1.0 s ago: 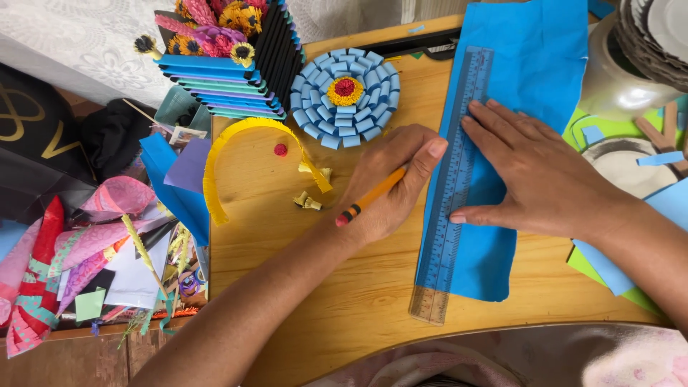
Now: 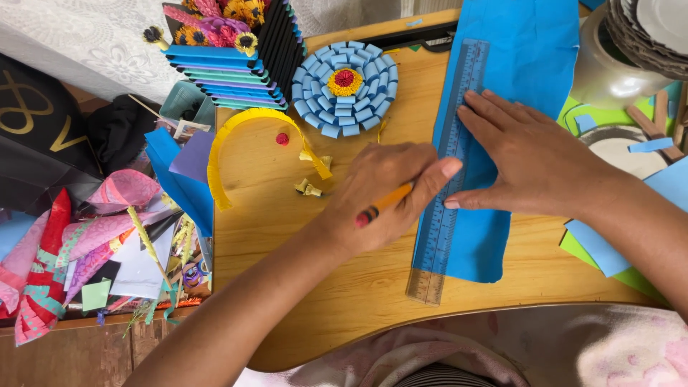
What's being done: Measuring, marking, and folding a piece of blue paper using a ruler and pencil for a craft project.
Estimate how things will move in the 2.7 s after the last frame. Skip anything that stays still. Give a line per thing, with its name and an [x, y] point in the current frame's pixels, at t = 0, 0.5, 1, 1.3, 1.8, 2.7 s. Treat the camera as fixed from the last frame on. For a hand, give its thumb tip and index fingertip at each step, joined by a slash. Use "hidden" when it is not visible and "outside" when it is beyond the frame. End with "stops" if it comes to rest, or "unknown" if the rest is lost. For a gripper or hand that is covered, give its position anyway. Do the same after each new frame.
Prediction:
yellow pencil: [398, 195] [401, 292] [388, 169] [406, 169] [405, 193] [405, 201]
large bright blue paper sheet: [501, 99] [501, 99] [501, 99] [501, 99] [501, 99] [529, 140]
left hand: [454, 168]/[417, 191] [456, 278]/[399, 301] [379, 200]/[371, 178] [395, 197]/[395, 164] [407, 201]/[408, 190] [447, 306]/[459, 320]
right hand: [451, 206]/[459, 106] [448, 205]/[460, 106] [594, 124]/[591, 62] outside [605, 150]/[579, 112] [574, 139]/[566, 119]

